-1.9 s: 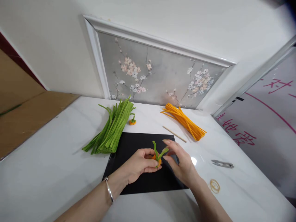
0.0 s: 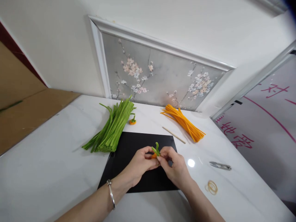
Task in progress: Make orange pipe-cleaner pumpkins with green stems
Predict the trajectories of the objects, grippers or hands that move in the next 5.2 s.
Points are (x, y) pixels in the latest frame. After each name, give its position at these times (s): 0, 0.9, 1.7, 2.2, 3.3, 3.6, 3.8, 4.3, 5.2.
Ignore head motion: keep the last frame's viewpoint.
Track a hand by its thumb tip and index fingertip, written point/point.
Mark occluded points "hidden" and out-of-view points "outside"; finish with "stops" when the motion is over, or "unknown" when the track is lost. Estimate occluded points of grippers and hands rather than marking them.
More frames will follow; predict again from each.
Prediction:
orange pipe-cleaner pumpkin with green stem: (155, 156) (156, 154) (154, 149) (154, 152) (157, 146) (157, 147) (156, 145) (159, 147) (158, 146)
left hand: (165, 161)/(158, 155) (158, 159)/(155, 151) (158, 154)/(156, 147) (161, 159)/(159, 151) (160, 152)/(154, 152) (159, 152)/(155, 154) (158, 152)/(155, 149) (158, 147)/(159, 148) (156, 152)/(161, 151)
right hand: (160, 157)/(160, 157) (164, 158)/(156, 159) (163, 159)/(154, 158) (162, 159)/(155, 158) (163, 150)/(163, 148) (162, 149)/(163, 150) (161, 149)/(160, 146) (165, 150)/(162, 150) (161, 149)/(161, 159)

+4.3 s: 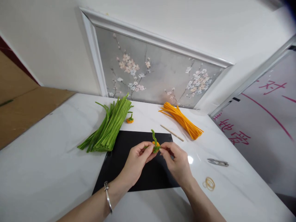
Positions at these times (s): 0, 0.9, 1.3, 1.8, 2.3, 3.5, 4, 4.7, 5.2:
orange pipe-cleaner pumpkin with green stem: (156, 146) (155, 145) (154, 145) (154, 148) (154, 156) (153, 156) (155, 156) (153, 152) (155, 151)
left hand: (156, 146)/(156, 147) (153, 151)/(158, 150) (154, 148)/(154, 146) (156, 150)/(156, 150) (156, 151)/(155, 153) (156, 158)/(160, 156) (156, 161)/(161, 159) (157, 156)/(158, 147) (156, 155)/(157, 150)
right hand: (162, 149)/(160, 149) (158, 148)/(158, 158) (162, 150)/(157, 144) (162, 151)/(155, 151) (161, 152)/(158, 152) (160, 151)/(156, 148) (160, 151)/(155, 154) (161, 155)/(154, 156) (160, 148)/(160, 152)

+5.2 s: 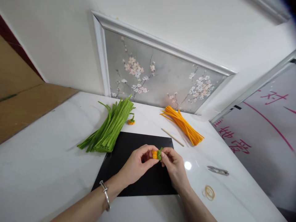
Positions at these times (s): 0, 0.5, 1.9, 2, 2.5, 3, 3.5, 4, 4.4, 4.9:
orange pipe-cleaner pumpkin with green stem: (156, 155) (155, 158) (160, 157) (161, 159) (164, 169) (158, 161) (155, 157) stops
left hand: (157, 159)/(158, 154) (158, 158)/(157, 146) (157, 156)/(156, 148) (158, 160)/(158, 150) (162, 168)/(161, 157) (159, 164)/(158, 155) (154, 157)/(157, 149) (154, 161)/(156, 152) (156, 159)/(162, 154) (155, 156)/(160, 157)
right hand: (161, 152)/(161, 156) (158, 154)/(157, 160) (169, 151)/(165, 153) (171, 151)/(167, 154) (177, 177)/(171, 177) (170, 158)/(165, 155) (164, 162)/(162, 162) (171, 157)/(167, 156) (167, 161)/(161, 161) (168, 159)/(162, 156)

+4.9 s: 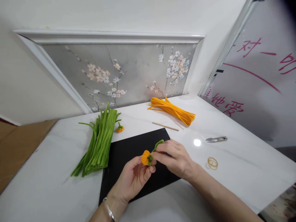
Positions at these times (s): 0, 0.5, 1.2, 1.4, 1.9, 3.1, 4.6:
left hand: (147, 157)/(151, 157) (148, 158)/(151, 156) (151, 160)/(152, 152) (150, 160)/(151, 152) (152, 161)/(152, 153) (152, 157)/(154, 152) (148, 152)/(153, 152)
right hand: (157, 157)/(152, 156) (155, 159)/(150, 160) (157, 156)/(153, 159) (158, 156)/(152, 157) (154, 160)/(150, 159) (156, 155)/(151, 157) (156, 155)/(148, 150)

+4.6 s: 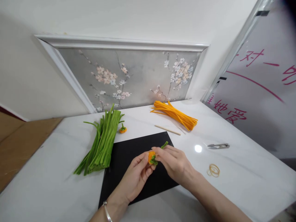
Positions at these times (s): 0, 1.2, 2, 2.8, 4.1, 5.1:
orange pipe-cleaner pumpkin with green stem: (152, 157) (154, 158) (151, 158) (152, 160) (152, 157) (145, 164)
left hand: (151, 154)/(155, 154) (155, 159)/(157, 150) (156, 161)/(155, 151) (160, 164)/(162, 155) (154, 157)/(156, 150) (146, 161)/(153, 155)
right hand: (159, 157)/(151, 151) (161, 155)/(158, 159) (160, 157)/(154, 161) (158, 159)/(152, 163) (161, 160)/(152, 162) (149, 157)/(147, 164)

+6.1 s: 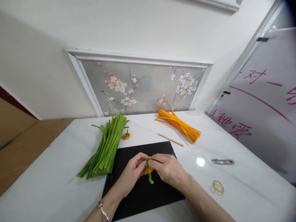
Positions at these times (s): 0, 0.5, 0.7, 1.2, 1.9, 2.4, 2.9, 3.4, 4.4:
right hand: (153, 163)/(149, 167) (152, 166)/(147, 168) (155, 164)/(147, 166) (152, 165)/(149, 169) (153, 162)/(152, 168) (155, 160)/(154, 162) (157, 159)/(152, 162) (159, 161)/(153, 164) (155, 159)/(155, 164)

